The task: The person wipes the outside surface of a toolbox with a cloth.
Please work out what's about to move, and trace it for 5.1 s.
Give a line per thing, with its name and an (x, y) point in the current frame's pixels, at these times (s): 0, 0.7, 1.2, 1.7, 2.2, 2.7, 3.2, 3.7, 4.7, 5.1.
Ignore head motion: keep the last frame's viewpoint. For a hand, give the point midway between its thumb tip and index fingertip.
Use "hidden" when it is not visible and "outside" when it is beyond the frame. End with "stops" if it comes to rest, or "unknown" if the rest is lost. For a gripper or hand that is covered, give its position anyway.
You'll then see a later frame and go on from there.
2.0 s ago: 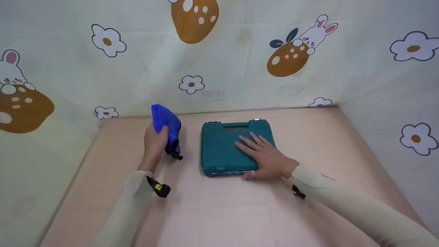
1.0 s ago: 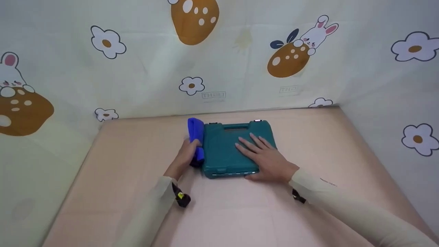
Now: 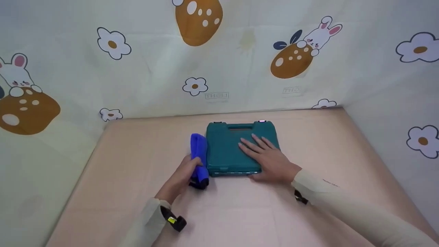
blue cloth with black trim: (200, 160) (201, 136) (200, 140) (199, 158) (195, 169) (206, 160) (228, 144) (245, 151) (261, 147) (266, 159)
left hand: (197, 160) (200, 137) (200, 142) (197, 161) (189, 167) (194, 155) (215, 140) (231, 141) (227, 132) (230, 123)

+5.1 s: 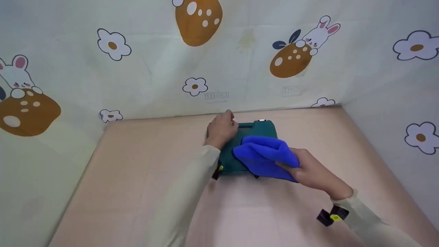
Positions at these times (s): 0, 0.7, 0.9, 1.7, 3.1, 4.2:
blue cloth with black trim: (267, 158) (282, 168) (283, 168) (298, 153) (276, 139) (271, 164)
teal plastic toolbox: (243, 148) (243, 148) (243, 147) (243, 136) (250, 166) (248, 166)
left hand: (231, 123) (234, 127) (234, 128) (235, 114) (245, 195) (241, 172)
right hand: (270, 162) (285, 169) (285, 169) (303, 150) (285, 148) (270, 179)

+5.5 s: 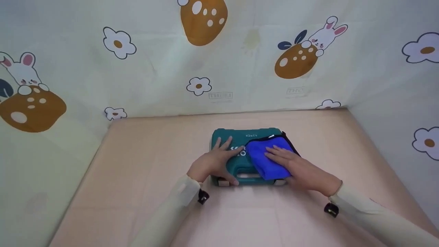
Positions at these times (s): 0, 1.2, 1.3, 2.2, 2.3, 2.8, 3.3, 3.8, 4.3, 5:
blue cloth with black trim: (272, 157) (268, 145) (268, 145) (272, 159) (272, 159) (272, 159) (271, 157) (268, 146) (266, 137) (262, 135)
right hand: (269, 168) (265, 157) (266, 159) (271, 172) (271, 172) (271, 171) (270, 168) (267, 157) (263, 145) unknown

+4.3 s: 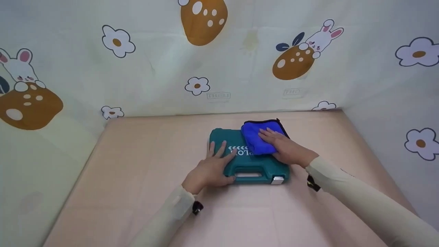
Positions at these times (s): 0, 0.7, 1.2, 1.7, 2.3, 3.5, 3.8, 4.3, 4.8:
blue cloth with black trim: (263, 137) (260, 135) (257, 134) (235, 134) (224, 133) (223, 136) (222, 142) (224, 149) (227, 156)
left hand: (235, 165) (235, 167) (235, 168) (234, 169) (234, 170) (219, 164) stops

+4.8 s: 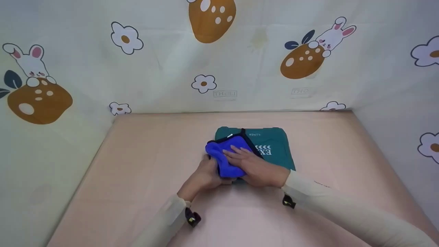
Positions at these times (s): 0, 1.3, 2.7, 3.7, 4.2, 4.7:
blue cloth with black trim: (232, 155) (234, 154) (251, 134) (259, 147) (261, 151) (261, 152)
right hand: (227, 167) (231, 164) (247, 142) (257, 157) (260, 162) (262, 162)

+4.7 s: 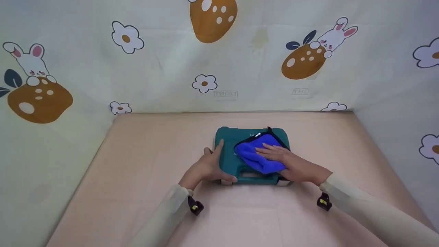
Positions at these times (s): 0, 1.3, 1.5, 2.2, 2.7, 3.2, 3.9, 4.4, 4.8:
blue cloth with black trim: (261, 152) (260, 146) (261, 145) (264, 136) (270, 145) (274, 156) (267, 172) (256, 174) (257, 175)
right hand: (262, 163) (261, 154) (261, 152) (262, 144) (268, 154) (274, 167) (263, 184) (251, 183) (253, 184)

